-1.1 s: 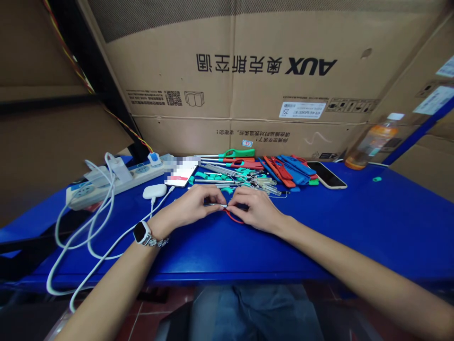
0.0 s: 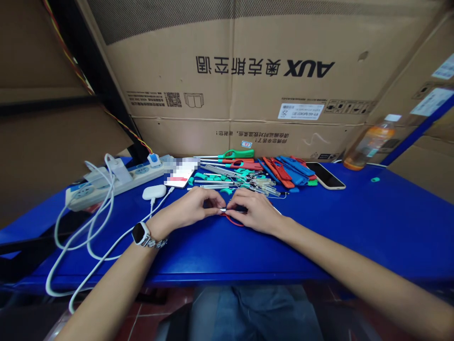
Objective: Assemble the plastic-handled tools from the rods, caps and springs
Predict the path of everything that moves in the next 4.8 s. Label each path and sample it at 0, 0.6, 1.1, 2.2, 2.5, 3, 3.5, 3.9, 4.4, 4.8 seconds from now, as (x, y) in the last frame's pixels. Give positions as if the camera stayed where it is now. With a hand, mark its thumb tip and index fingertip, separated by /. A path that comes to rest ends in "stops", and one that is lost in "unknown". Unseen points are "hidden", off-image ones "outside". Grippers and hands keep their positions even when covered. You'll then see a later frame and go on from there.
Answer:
red handle shell with metal rod: (229, 215) (230, 217) (229, 219) (231, 218) (231, 219) (237, 217) (238, 217) stops
left hand: (224, 211)/(224, 211) (226, 211)/(227, 210) (225, 215)/(225, 214) (223, 219)/(223, 221) (223, 219)/(224, 222) (223, 217)/(225, 219) (227, 211)/(231, 217) (228, 211)/(232, 217) (229, 211)/(231, 216) (231, 207)/(232, 213)
right hand: (227, 212)/(228, 211) (228, 213)/(228, 215) (227, 216)/(228, 218) (233, 217)/(230, 218) (236, 215)/(231, 215) (244, 212)/(242, 215) (243, 212)/(242, 214) (243, 212)/(243, 215) (243, 212)/(242, 215) (244, 211)/(243, 212)

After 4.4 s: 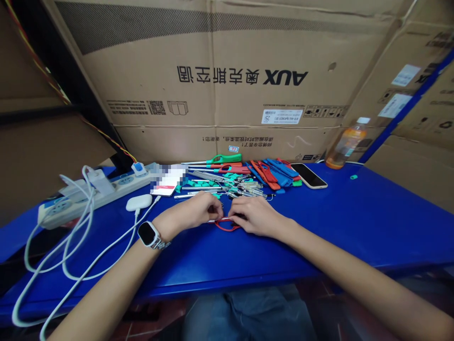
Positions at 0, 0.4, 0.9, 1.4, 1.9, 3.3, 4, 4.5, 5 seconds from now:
red handle shell with metal rod: (227, 223) (228, 221) (234, 221) (236, 215) (235, 216) stops
small green plastic trigger: hidden hidden hidden hidden hidden (234, 197) (228, 214) (225, 215) (231, 217)
left hand: (217, 218)/(219, 223) (219, 213)/(221, 219) (229, 213)/(229, 218) (224, 204)/(223, 208) (223, 199)/(221, 204) (227, 206)/(234, 204) (224, 210)/(228, 212) (222, 211)/(224, 216) (226, 214)/(225, 218)
right hand: (230, 217)/(230, 221) (232, 216)/(231, 217) (244, 217)/(242, 220) (239, 183)/(234, 185) (232, 181)/(231, 181) (230, 195)/(233, 196) (239, 207)/(239, 209) (239, 213)/(236, 215) (239, 212)/(239, 216)

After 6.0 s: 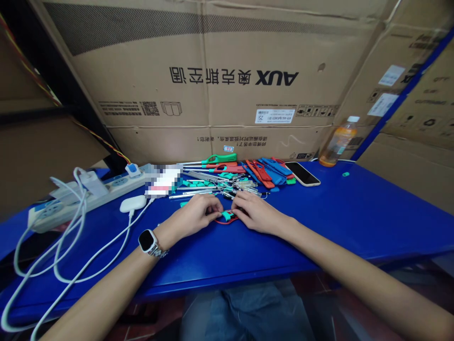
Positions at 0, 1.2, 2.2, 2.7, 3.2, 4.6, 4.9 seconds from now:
left hand: (220, 214)/(221, 216) (220, 219)/(220, 224) (220, 219)/(221, 216) (215, 216)/(222, 214) (221, 217)/(228, 213) (250, 172)/(251, 172) (242, 175)/(251, 160)
right hand: (234, 210)/(234, 214) (230, 214)/(228, 214) (226, 218)/(228, 216) (236, 216)/(228, 213) (235, 217)/(234, 218) (264, 174)/(266, 180) (264, 174)/(262, 177)

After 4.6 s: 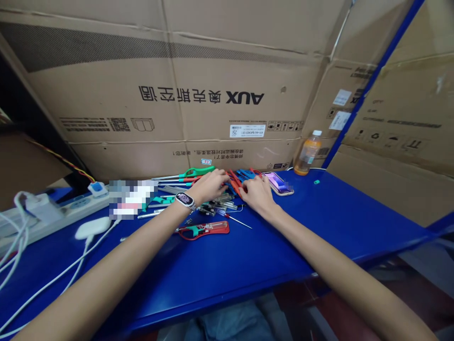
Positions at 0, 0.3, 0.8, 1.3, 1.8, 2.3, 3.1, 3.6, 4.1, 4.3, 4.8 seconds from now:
red handle shell with metal rod: (201, 229) (201, 229) (201, 229) (194, 233) (195, 234) (194, 233) (195, 236) (200, 233) (203, 236) stops
red handle cover half: (236, 185) (231, 185) (202, 210) (204, 229) (206, 230) (205, 229) (201, 235) (206, 232) (211, 234) stops
purple-handled screwdriver: (228, 216) (228, 216) hidden hidden hidden hidden hidden hidden (226, 209) (222, 210) (198, 197)
left hand: (227, 185)/(228, 185) (216, 189)/(224, 174) (192, 221)/(197, 205) (181, 233)/(184, 228) (182, 233)/(185, 231) (182, 232)/(181, 231) (180, 244)/(174, 239) (195, 243)/(185, 230) (201, 240)/(202, 233) (202, 240)/(201, 233) (198, 243)/(201, 230)
right hand: (241, 187)/(243, 192) (237, 188)/(236, 191) (210, 210)/(209, 205) (211, 234)/(210, 225) (213, 234)/(212, 226) (214, 234)/(213, 225) (209, 245)/(210, 235) (205, 234)/(207, 227) (222, 216)/(225, 211) (221, 215)/(225, 214) (193, 192)/(202, 185)

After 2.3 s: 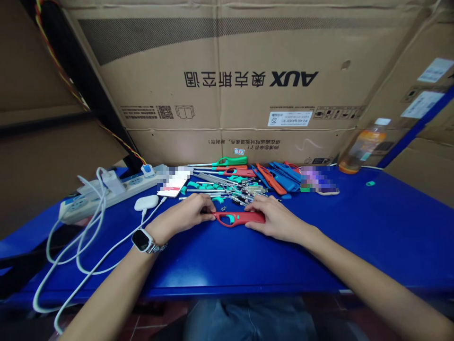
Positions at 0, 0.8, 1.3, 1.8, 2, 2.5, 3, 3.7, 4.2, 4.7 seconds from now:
red handle shell with metal rod: (229, 220) (231, 223) (237, 222) (239, 224) (239, 225) (237, 226) (226, 226) stops
red handle cover half: (240, 218) (236, 223) (243, 221) (246, 224) (247, 225) (245, 225) (235, 224) stops
purple-handled screwdriver: hidden hidden hidden (261, 202) (256, 202) (238, 186) (239, 189) (260, 179) stops
left hand: (217, 217)/(216, 216) (217, 228)/(211, 222) (232, 230)/(221, 216) (237, 228)/(237, 221) (238, 228)/(236, 221) (235, 230)/(236, 218) (225, 214)/(220, 215) (236, 204)/(233, 199) (236, 203)/(234, 205) (236, 201)/(235, 204)
right hand: (248, 224)/(247, 216) (244, 234)/(244, 224) (241, 223)/(242, 217) (255, 207)/(258, 203) (254, 206)/(258, 206) (233, 181)/(240, 175) (233, 190)/(235, 193) (254, 176)/(254, 180) (253, 178)/(253, 182) (251, 179)/(255, 183)

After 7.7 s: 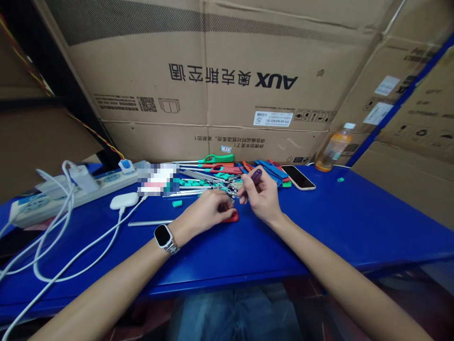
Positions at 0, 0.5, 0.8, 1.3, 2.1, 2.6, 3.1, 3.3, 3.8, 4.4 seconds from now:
red handle shell with metal rod: (228, 217) (228, 216) (225, 216) (225, 215) (217, 217) stops
red handle cover half: (232, 216) (232, 215) (230, 214) (229, 214) (223, 215) stops
purple-handled screwdriver: (253, 179) (252, 179) (247, 181) (244, 182) hidden hidden hidden hidden hidden hidden
left hand: (235, 211)/(231, 214) (238, 213)/(236, 213) (233, 221)/(232, 212) (233, 221)/(233, 214) (249, 175)/(246, 175) (253, 177)/(247, 179) (253, 176)/(247, 180) (248, 178)/(254, 180) (248, 179)/(254, 180) (244, 175)/(249, 173)
right hand: (242, 177)/(247, 185) (239, 178)/(246, 186) (235, 181)/(241, 187) (233, 182)/(239, 189) (233, 187)/(233, 188) (230, 189)/(237, 187) (232, 190)/(243, 185) (240, 190)/(234, 187) (239, 190)/(237, 186) (237, 190)/(242, 189)

